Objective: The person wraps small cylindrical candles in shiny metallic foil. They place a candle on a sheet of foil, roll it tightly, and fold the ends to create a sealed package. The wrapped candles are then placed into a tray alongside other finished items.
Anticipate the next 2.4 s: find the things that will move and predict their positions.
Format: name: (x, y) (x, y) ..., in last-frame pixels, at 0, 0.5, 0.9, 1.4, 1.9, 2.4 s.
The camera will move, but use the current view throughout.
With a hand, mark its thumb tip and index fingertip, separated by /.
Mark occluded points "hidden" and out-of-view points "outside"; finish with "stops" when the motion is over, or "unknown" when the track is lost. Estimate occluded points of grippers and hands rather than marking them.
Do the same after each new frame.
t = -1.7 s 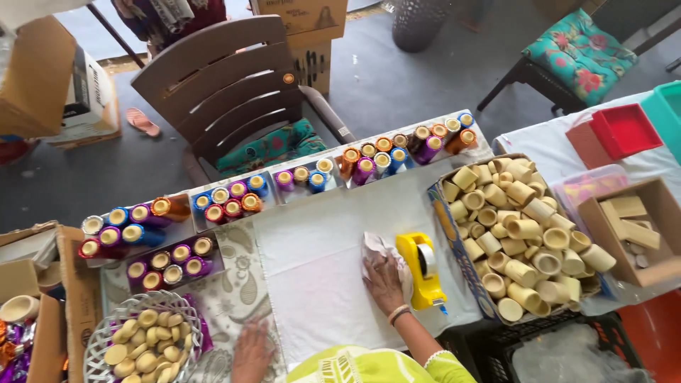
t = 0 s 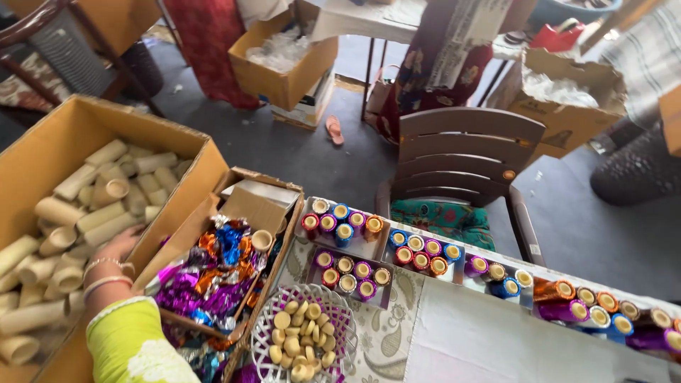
short cream cylindrical candle: hidden hidden (98, 220) (285, 268) outside outside
left hand: (158, 226)/(156, 221) (152, 227)/(130, 228) (103, 222)/(91, 219) (270, 280)/(267, 276) outside (385, 342)/(387, 332)

